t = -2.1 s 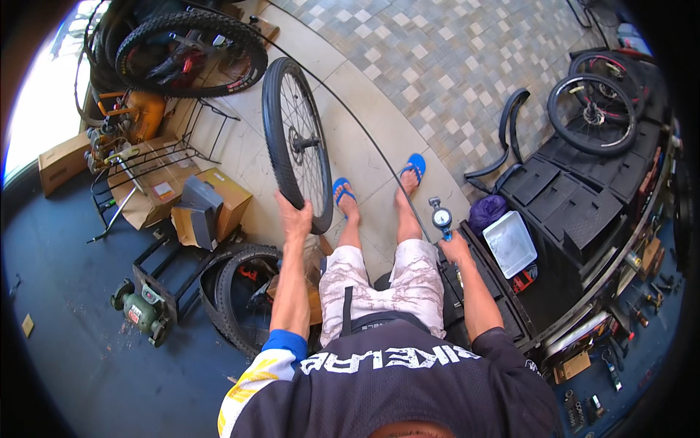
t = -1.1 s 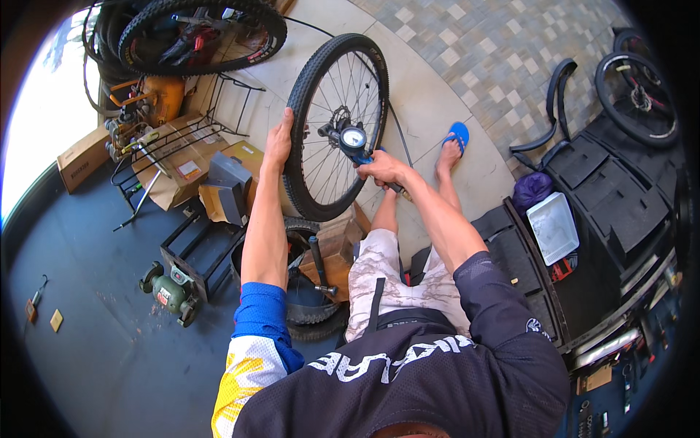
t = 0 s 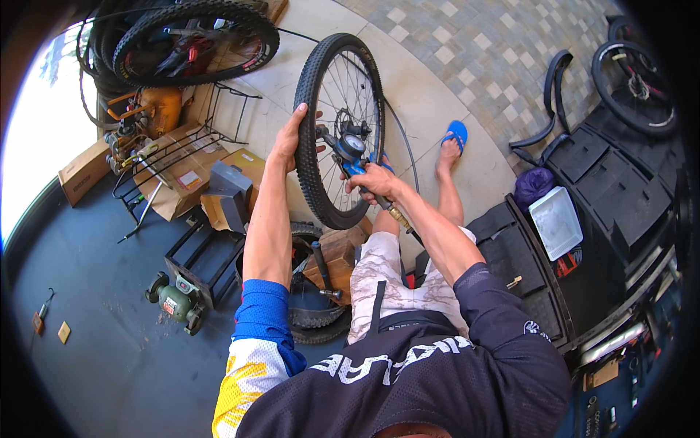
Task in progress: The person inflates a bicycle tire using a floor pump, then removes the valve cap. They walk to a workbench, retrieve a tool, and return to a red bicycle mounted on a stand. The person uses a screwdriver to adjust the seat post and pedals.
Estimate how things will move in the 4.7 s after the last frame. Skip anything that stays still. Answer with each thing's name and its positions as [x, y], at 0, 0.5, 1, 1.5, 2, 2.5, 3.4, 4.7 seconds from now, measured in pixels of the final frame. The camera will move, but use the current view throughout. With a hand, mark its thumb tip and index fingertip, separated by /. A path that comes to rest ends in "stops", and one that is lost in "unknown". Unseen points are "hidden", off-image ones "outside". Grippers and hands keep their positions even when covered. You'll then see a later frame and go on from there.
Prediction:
blue tire inflator with gauge and hose: [351, 147] [343, 156] [339, 163] stops
left hand: [303, 104]/[320, 118] [303, 106]/[318, 118] [300, 113]/[315, 123] [300, 117]/[316, 127] stops
right hand: [349, 185]/[344, 180] [348, 181]/[357, 176] [349, 183]/[357, 179] [354, 183]/[361, 181] [357, 181]/[363, 178] stops

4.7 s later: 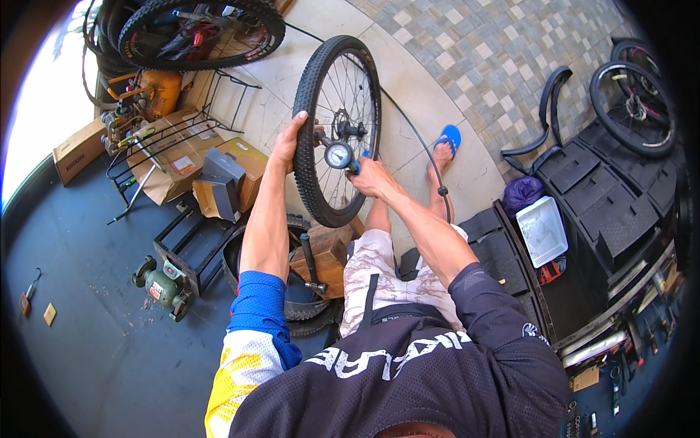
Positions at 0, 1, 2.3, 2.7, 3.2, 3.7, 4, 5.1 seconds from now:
black knobby-tire bicycle wheel with disc rotor: [339, 129] [336, 131] [372, 131] [386, 129] [386, 128] [364, 138] [385, 156] outside
blue tire inflator with gauge and hose: [339, 157] [337, 157] [631, 283] [645, 340] [633, 319] stops
left hand: [304, 112]/[316, 122] [301, 114]/[314, 123] [350, 107]/[327, 93] [374, 123]/[364, 96] [374, 121]/[368, 92] [344, 134]/[359, 103] [361, 148]/[381, 128] outside
right hand: [351, 173]/[358, 169] [348, 174]/[358, 168] [585, 214]/[583, 218] [631, 274]/[625, 269] [611, 257]/[600, 257] [423, 264]/[420, 264] [445, 322]/[445, 318] [497, 420]/[498, 419]

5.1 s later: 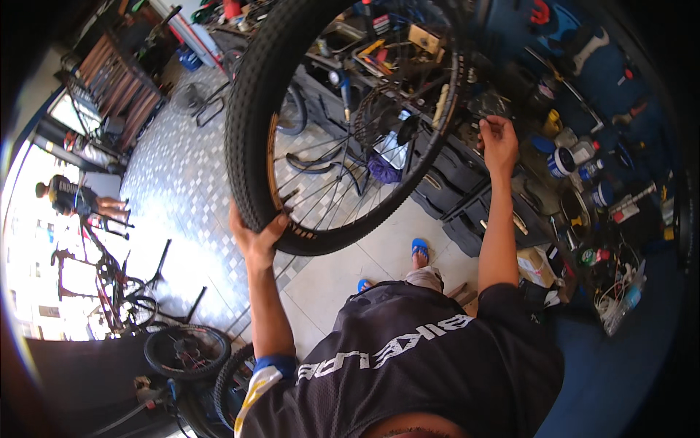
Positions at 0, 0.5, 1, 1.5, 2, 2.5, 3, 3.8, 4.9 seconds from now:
black knobby-tire bicycle wheel with disc rotor: [361, 120] [342, 133] [343, 140] [351, 147] [361, 152] [369, 149] [366, 142] [352, 147] [371, 162]
small black valve cap: [482, 123] [295, 197] [294, 206] [302, 215] [314, 225] [307, 240] [288, 234] [287, 243] hidden
left hand: [283, 218]/[261, 190] [283, 218]/[263, 200] [285, 224]/[264, 208] [294, 235]/[274, 218] [305, 250]/[284, 232] [299, 260]/[274, 236] [263, 217]/[237, 210] [252, 229]/[236, 224] [251, 261]/[221, 249]
right hand: [482, 122]/[486, 118] [300, 200]/[295, 192] [292, 195]/[296, 209] [304, 210]/[303, 212] [313, 219]/[310, 217] [309, 240]/[308, 237] [291, 237]/[288, 233] [287, 240]/[290, 237] [397, 185]/[376, 170]

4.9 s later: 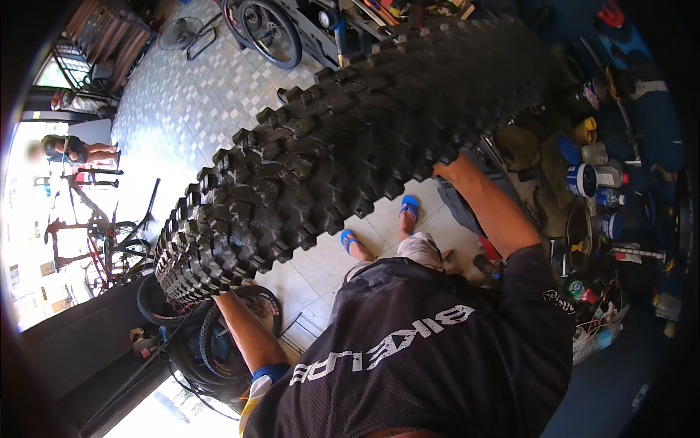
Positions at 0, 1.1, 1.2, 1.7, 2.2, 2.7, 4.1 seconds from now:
black knobby-tire bicycle wheel with disc rotor: [345, 148] [336, 137] [336, 136] [334, 134] [332, 131] [331, 130] [312, 130]
left hand: [208, 262]/[182, 242] [209, 274]/[176, 256] [209, 274]/[175, 255] [207, 263]/[179, 241] [202, 258]/[183, 230] [197, 248]/[188, 227] [186, 214]/[175, 210]
right hand: [372, 184]/[350, 161] [369, 197]/[361, 175] [369, 196]/[361, 175] [365, 172]/[350, 142] [360, 166]/[354, 137] [357, 167]/[346, 148] [369, 161]/[381, 148]

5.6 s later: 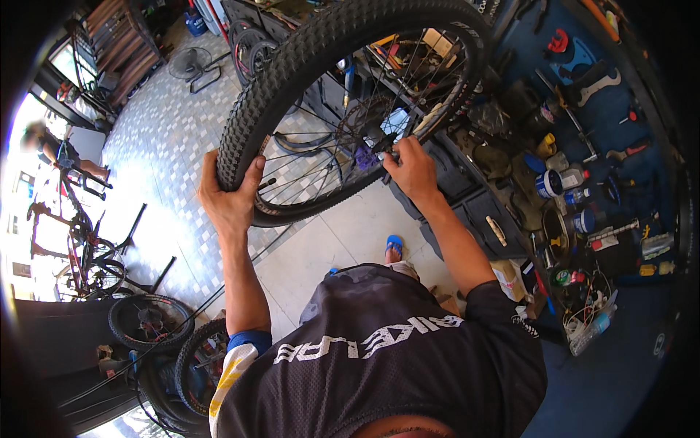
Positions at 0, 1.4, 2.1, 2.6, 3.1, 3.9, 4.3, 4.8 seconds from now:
black knobby-tire bicycle wheel with disc rotor: [361, 116] [352, 125] [255, 123] [222, 116] [255, 108] [283, 107] [299, 106] [296, 101]
left hand: [261, 158]/[235, 155] [269, 190]/[241, 178] [189, 125]/[180, 139] [168, 120]/[159, 124] [221, 196]/[216, 202] [224, 178]/[225, 190] [231, 179]/[232, 191] [230, 189]/[234, 201]
right hand: [386, 152]/[395, 152] [401, 74]/[399, 24] [276, 77]/[285, 54] [231, 80]/[236, 63] [237, 82]/[247, 69] [286, 88]/[295, 80] [310, 86]/[316, 81] [277, 103]/[282, 97]

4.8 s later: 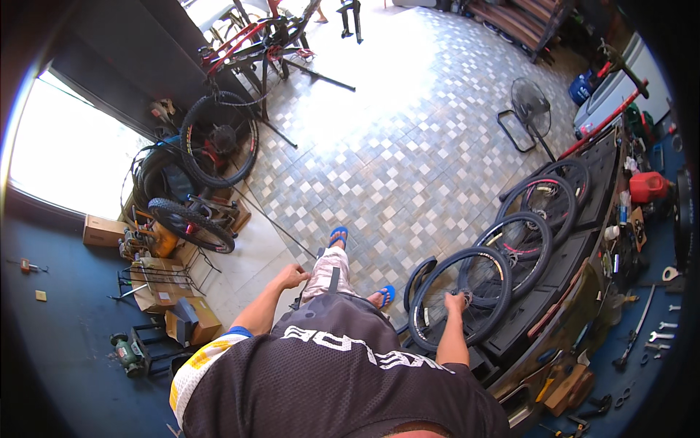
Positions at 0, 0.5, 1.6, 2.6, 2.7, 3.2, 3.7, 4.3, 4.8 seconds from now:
left hand: [311, 275]/[304, 275] [318, 222]/[314, 223] [285, 128]/[283, 134] [311, 216]/[323, 216] [300, 243]/[313, 244] [301, 307]/[309, 307] [354, 357]/[347, 337] [334, 408]/[340, 402] outside
right hand: [445, 293]/[458, 293] [413, 265]/[418, 264] [357, 118]/[361, 119] [264, 276]/[269, 279] [262, 283]/[266, 284] [280, 336]/[287, 340] [278, 379]/[282, 383] outside outside

